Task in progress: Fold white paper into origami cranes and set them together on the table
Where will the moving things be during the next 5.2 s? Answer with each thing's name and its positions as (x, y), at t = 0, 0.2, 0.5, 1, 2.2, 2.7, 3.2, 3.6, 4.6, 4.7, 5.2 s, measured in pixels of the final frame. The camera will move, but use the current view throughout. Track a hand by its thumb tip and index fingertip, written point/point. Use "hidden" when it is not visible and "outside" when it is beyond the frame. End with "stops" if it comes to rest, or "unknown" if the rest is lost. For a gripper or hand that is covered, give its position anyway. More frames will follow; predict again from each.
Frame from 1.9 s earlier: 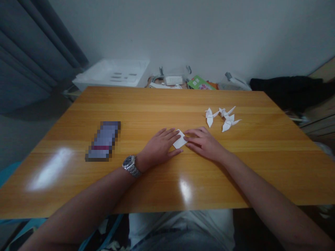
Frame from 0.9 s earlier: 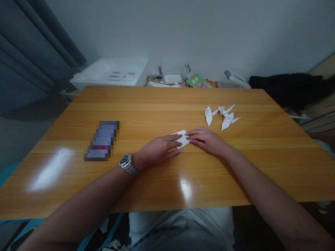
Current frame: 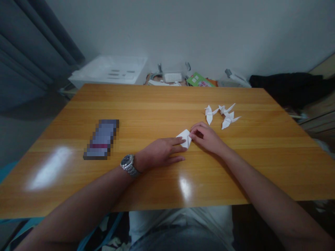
right hand: (191, 135)/(192, 136) (190, 134)/(192, 136) (190, 134)/(191, 136) (190, 134)/(192, 135) (190, 133)/(191, 135) (189, 138)/(193, 133) (194, 130)/(194, 131) (189, 136)/(193, 132) (193, 131)/(194, 132) (193, 131)/(194, 132) (189, 138)/(185, 133)

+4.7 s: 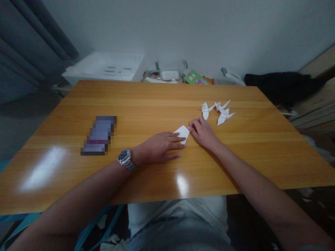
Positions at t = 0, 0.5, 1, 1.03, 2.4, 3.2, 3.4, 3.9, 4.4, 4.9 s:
left hand: (179, 157)/(187, 150) (181, 157)/(187, 146) (174, 143)/(177, 137) (174, 143)/(177, 137) (175, 134)/(174, 134) (177, 138)/(177, 136) (178, 137)/(178, 136) (179, 144)/(181, 135) (181, 148)/(185, 136) (181, 149)/(182, 135)
right hand: (189, 127)/(190, 128) (186, 134)/(182, 129) (184, 135)/(178, 133) (184, 135)/(178, 133) (181, 142)/(175, 138) (183, 140)/(181, 139) (184, 138)/(183, 140) (187, 133)/(182, 131) (187, 136)/(179, 132) (190, 132)/(182, 128)

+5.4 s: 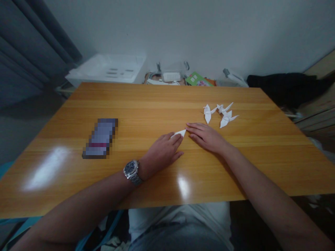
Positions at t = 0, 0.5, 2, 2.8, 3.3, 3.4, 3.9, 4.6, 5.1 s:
left hand: (183, 153)/(183, 138) (183, 154)/(183, 138) (183, 158)/(183, 140) (179, 153)/(181, 139) (179, 152)/(180, 139) (179, 152)/(180, 139) (180, 153)/(183, 141) (176, 157)/(183, 141) (178, 160)/(182, 141)
right hand: (191, 136)/(184, 129) (190, 138)/(182, 129) (190, 137)/(183, 129) (189, 138)/(181, 128) (189, 137)/(182, 126) (187, 141)/(179, 129) (185, 144)/(178, 132) (185, 149)/(177, 133) (188, 137)/(181, 127)

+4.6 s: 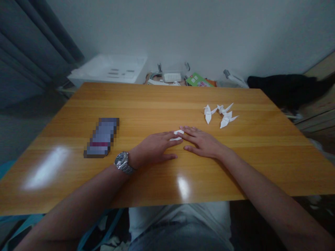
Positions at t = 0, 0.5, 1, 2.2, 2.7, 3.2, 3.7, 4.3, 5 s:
partly folded white origami paper: (177, 135) (177, 135) (179, 134) (179, 133) (176, 128) (176, 131) (182, 136) stops
left hand: (177, 156)/(183, 141) (178, 159)/(182, 141) (181, 156)/(184, 138) (180, 160)/(183, 137) (177, 143)/(175, 130) (177, 143)/(178, 132) (182, 149)/(185, 135) (180, 146)/(182, 137) (178, 140)/(178, 132)
right hand: (185, 149)/(178, 133) (188, 137)/(181, 127) (187, 138)/(180, 126) (188, 137)/(184, 124) (188, 142)/(182, 133) (185, 142)/(179, 136) (185, 137)/(183, 129) stops

